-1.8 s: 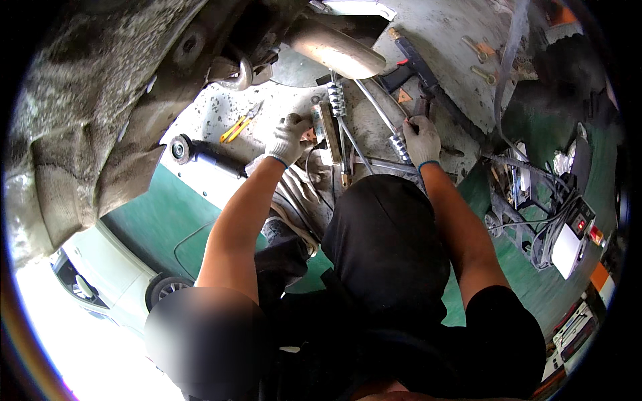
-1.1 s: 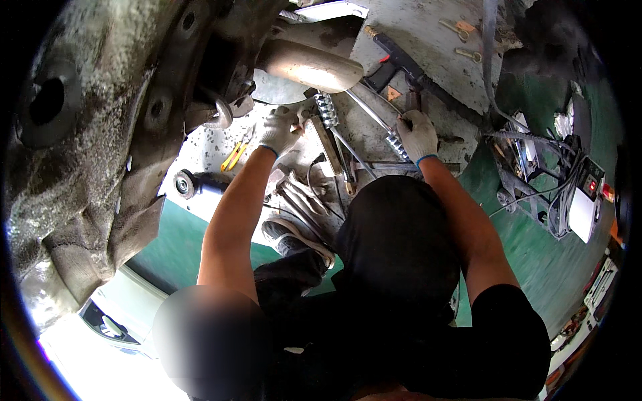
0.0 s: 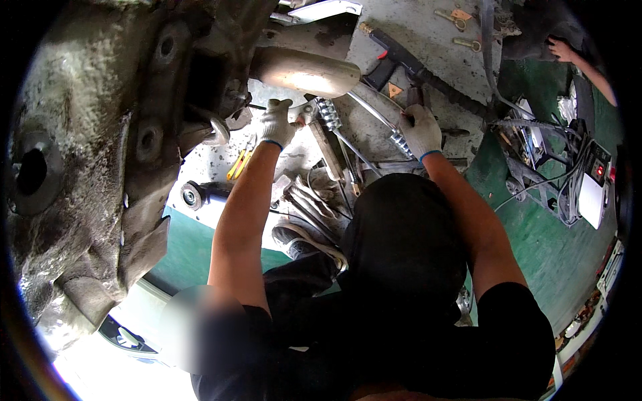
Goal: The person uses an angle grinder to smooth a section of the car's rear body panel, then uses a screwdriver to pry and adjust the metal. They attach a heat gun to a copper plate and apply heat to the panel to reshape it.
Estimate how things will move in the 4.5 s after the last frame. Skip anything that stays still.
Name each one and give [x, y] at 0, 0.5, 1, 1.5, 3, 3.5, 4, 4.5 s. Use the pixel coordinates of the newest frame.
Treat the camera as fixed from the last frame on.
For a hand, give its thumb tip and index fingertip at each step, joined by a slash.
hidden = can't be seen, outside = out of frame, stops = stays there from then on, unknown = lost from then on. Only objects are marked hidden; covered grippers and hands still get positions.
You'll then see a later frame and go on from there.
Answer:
left hand: [300, 123]/[292, 106] [297, 120]/[293, 103] [297, 123]/[289, 112] [302, 135]/[296, 125] [277, 124]/[279, 122] [259, 262]/[266, 246] [264, 338]/[267, 319] [256, 355]/[256, 334]
right hand: [402, 116]/[409, 116] [401, 114]/[408, 113] [400, 113]/[407, 113] [402, 113]/[408, 114] [390, 81]/[397, 80] [387, 81]/[394, 77] [389, 86]/[391, 77] [397, 93]/[390, 84]

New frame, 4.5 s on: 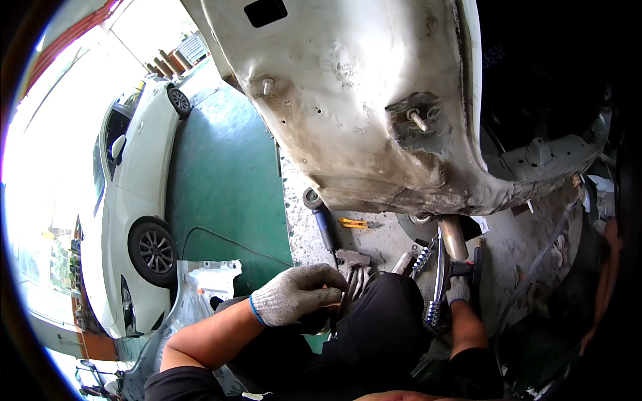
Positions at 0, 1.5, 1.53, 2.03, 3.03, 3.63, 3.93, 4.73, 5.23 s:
triangular copper plate: hidden hidden hidden hidden hidden hidden [397, 250] [390, 283] [395, 283]
triangular copper plate: hidden hidden hidden hidden hidden [386, 295] [385, 281] hidden hidden
left hand: [339, 295]/[345, 288] [339, 304]/[322, 299] [337, 305]/[321, 300] [323, 302]/[312, 297] [317, 278]/[321, 288] [387, 286]/[396, 274] [393, 270]/[398, 253] [376, 284]/[385, 290] [370, 289]/[378, 290]
right hand: [451, 290]/[454, 282] [464, 259]/[468, 265] [463, 259]/[467, 264] [460, 251]/[464, 251] [459, 249]/[462, 251] [408, 272]/[406, 268] [415, 269]/[409, 258] [402, 292]/[407, 273] [399, 294]/[403, 286]

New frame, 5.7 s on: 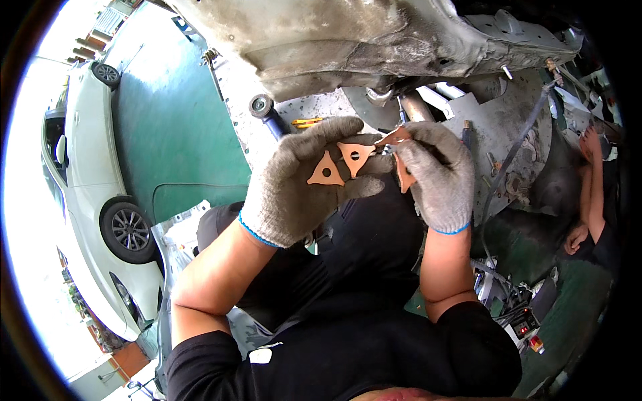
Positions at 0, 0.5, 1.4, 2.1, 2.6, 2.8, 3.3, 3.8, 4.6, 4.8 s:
black welding gun with brass tip and red trigger: [468, 138] [468, 138] [468, 138] [468, 138] [470, 137] [470, 137] [471, 136] [460, 144] [449, 171] [463, 194]
triangular copper plate: [394, 136] [411, 123] [365, 137] [365, 142] [356, 149] [363, 147] [292, 156] [290, 170] [307, 96] [356, 35]
triangular copper plate: [355, 156] [347, 148] [343, 150] [349, 160] [344, 161] hidden hidden hidden hidden hidden
triangular copper plate: [404, 175] [418, 161] [311, 153] [316, 158] [315, 158] hidden hidden hidden hidden hidden
triangular copper plate: [326, 171] [315, 175] [319, 177] [322, 181] [320, 183] hidden hidden hidden hidden hidden
left hand: [348, 180]/[368, 132] [353, 180]/[355, 124] [288, 124]/[348, 120] [252, 117]/[353, 125] [303, 132]/[356, 124] [333, 145]/[352, 136] [285, 158]/[291, 164] [277, 169]/[281, 179] [293, 97]/[311, 110] [331, 37]/[343, 49]
right hand: [402, 148]/[403, 134] [416, 139]/[418, 118] [381, 132]/[372, 108] [387, 137]/[379, 105] [377, 144]/[377, 109] [377, 146]/[381, 114] [446, 136]/[450, 137] [442, 137]/[438, 144] [453, 187]/[444, 182] [461, 213]/[454, 201]

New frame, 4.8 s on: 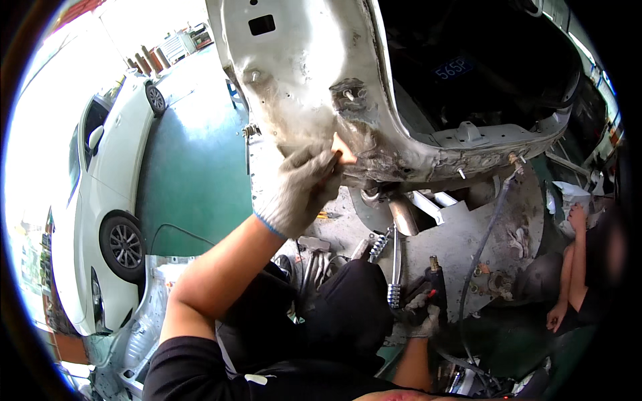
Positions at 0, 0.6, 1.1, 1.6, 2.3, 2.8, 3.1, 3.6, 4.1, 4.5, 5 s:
black welding gun with brass tip and red trigger: [436, 286] [481, 337] [469, 241] [441, 248] [426, 211] [424, 213] [423, 214] [424, 213] [421, 211] [427, 223] [438, 217]
triangular copper plate: [342, 150] [357, 113] [358, 111] [368, 118] [358, 105] [359, 107] [357, 106] [356, 106] [356, 106] [358, 109] [361, 105]
left hand: [327, 150]/[334, 157] [343, 117]/[352, 117] [342, 116]/[360, 115] [348, 124]/[366, 118] [342, 113]/[354, 114] [342, 113]/[359, 112] [341, 112]/[357, 112] [340, 112]/[356, 113] [341, 112]/[356, 113] [344, 115]/[350, 123] [347, 112]/[364, 109]
right hand: [434, 303]/[429, 293] [440, 349]/[451, 334] [440, 242]/[437, 230] [394, 241]/[412, 228] [383, 224]/[392, 201] [383, 225]/[391, 202] [382, 226]/[393, 208] [384, 224]/[397, 209] [386, 219]/[393, 198] [385, 230]/[403, 211] [404, 227]/[408, 203]

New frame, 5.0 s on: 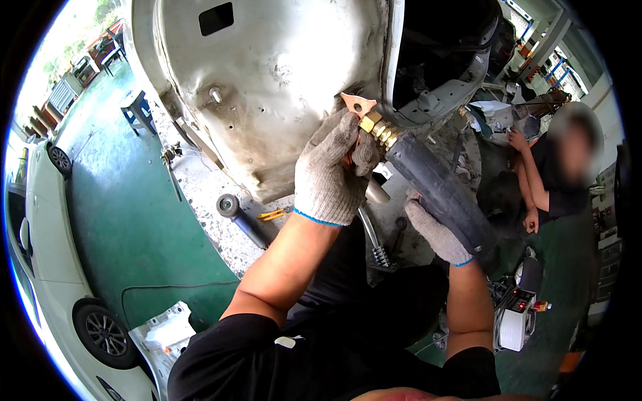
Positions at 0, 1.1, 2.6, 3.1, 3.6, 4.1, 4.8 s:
black welding gun with brass tip and red trigger: [434, 187] [438, 188] [443, 211] [443, 201] [441, 191] [447, 173] [460, 175]
triangular copper plate: hidden hidden [385, 160] [390, 142] [376, 109] [356, 107] [358, 108]
left hand: [348, 117]/[359, 109] [347, 117]/[357, 112] [373, 154]/[370, 128] [366, 129]/[374, 119] [356, 120]/[363, 111] [357, 121]/[362, 103] [359, 120]/[369, 108]
right hand: [413, 207]/[414, 186] [419, 207]/[423, 187] [416, 230]/[421, 218] [415, 224]/[419, 210] [417, 213]/[413, 190] [418, 206]/[425, 183] [434, 206]/[439, 186]

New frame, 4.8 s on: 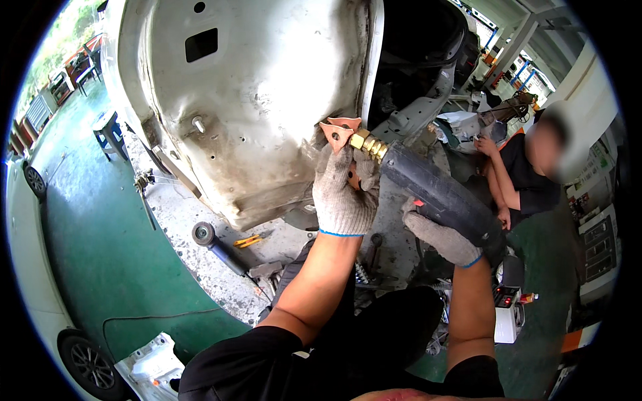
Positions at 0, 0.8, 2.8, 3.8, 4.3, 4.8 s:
black welding gun with brass tip and red trigger: [433, 189] [439, 182] [431, 211] [424, 201] [432, 192] [402, 192]
triangular copper plate: hidden hidden hidden [361, 154] [369, 156] [334, 130]
triangular copper plate: hidden hidden hidden hidden [356, 189] [340, 176]
left hand: [334, 145]/[343, 133] [333, 147]/[341, 133] [349, 220]/[356, 189] [360, 167]/[363, 155] [366, 159]/[362, 154] [328, 140]/[336, 129]
right hand: [411, 222]/[415, 202] [417, 216]/[418, 199] [410, 234]/[412, 226] [404, 229]/[404, 209] [414, 219]/[413, 201] [395, 211]/[393, 189]

